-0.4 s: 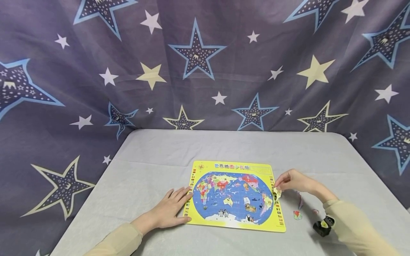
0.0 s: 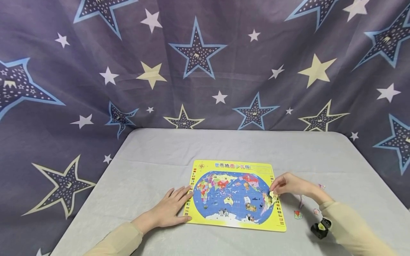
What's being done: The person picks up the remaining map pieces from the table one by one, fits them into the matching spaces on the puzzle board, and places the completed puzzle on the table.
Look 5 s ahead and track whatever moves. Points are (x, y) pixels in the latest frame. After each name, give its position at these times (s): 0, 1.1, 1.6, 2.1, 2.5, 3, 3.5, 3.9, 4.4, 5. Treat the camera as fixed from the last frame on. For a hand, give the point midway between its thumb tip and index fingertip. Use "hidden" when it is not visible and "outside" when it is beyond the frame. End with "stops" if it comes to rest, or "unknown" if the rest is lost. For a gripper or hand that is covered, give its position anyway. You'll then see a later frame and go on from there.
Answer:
right hand: (268, 191) (264, 198) (262, 199) (262, 200) (261, 200) (261, 201) (261, 201) (261, 201) (264, 198) (268, 195)

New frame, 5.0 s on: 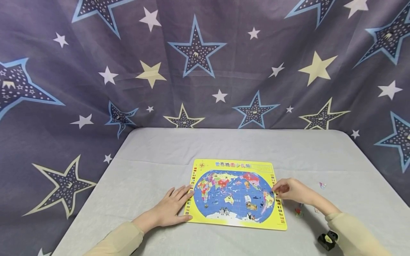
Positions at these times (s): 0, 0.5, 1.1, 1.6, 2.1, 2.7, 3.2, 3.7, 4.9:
right hand: (269, 194) (277, 188) (287, 187) (298, 192) (307, 205) (310, 209) stops

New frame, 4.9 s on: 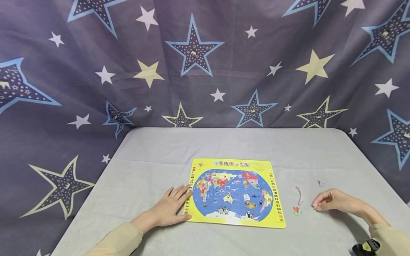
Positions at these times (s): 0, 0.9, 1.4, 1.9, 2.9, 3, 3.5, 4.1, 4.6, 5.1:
small pink and white map piece: (315, 208) (309, 204) (301, 199) (293, 196) (277, 190) (276, 190) (268, 190) (264, 191) stops
right hand: (311, 207) (304, 202) (296, 197) (287, 194) (272, 189) (270, 189) (263, 189) (260, 190) stops

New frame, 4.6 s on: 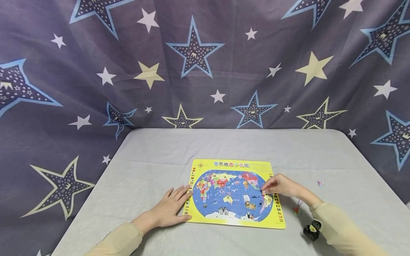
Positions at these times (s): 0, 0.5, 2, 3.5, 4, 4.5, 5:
right hand: (259, 190) (259, 190) (258, 191) (288, 181) (299, 180) (305, 180) (309, 182)

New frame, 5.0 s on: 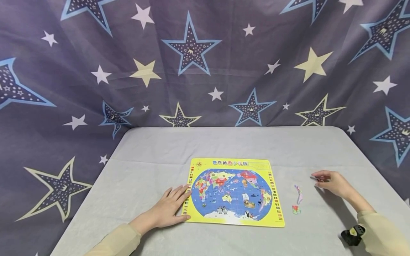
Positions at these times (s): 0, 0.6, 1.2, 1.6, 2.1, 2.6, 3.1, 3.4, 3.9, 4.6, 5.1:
small purple triangular map piece: (319, 182) (320, 182) (320, 181) (320, 181) (320, 181) (319, 181) (319, 181) (319, 181) (317, 181) (304, 181) (292, 179)
right hand: (308, 180) (312, 180) (312, 180) (313, 180) (312, 180) (312, 180) (311, 180) (311, 180) (310, 180) (297, 179) (286, 178)

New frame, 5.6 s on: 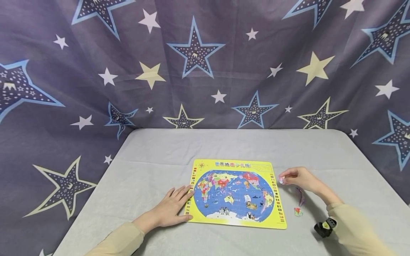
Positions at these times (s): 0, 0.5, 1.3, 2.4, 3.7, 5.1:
small purple triangular map piece: (282, 180) (267, 180) (246, 181) (219, 190) (207, 196) (204, 199)
right hand: (276, 178) (263, 179) (242, 180) (215, 189) (205, 195) (202, 197)

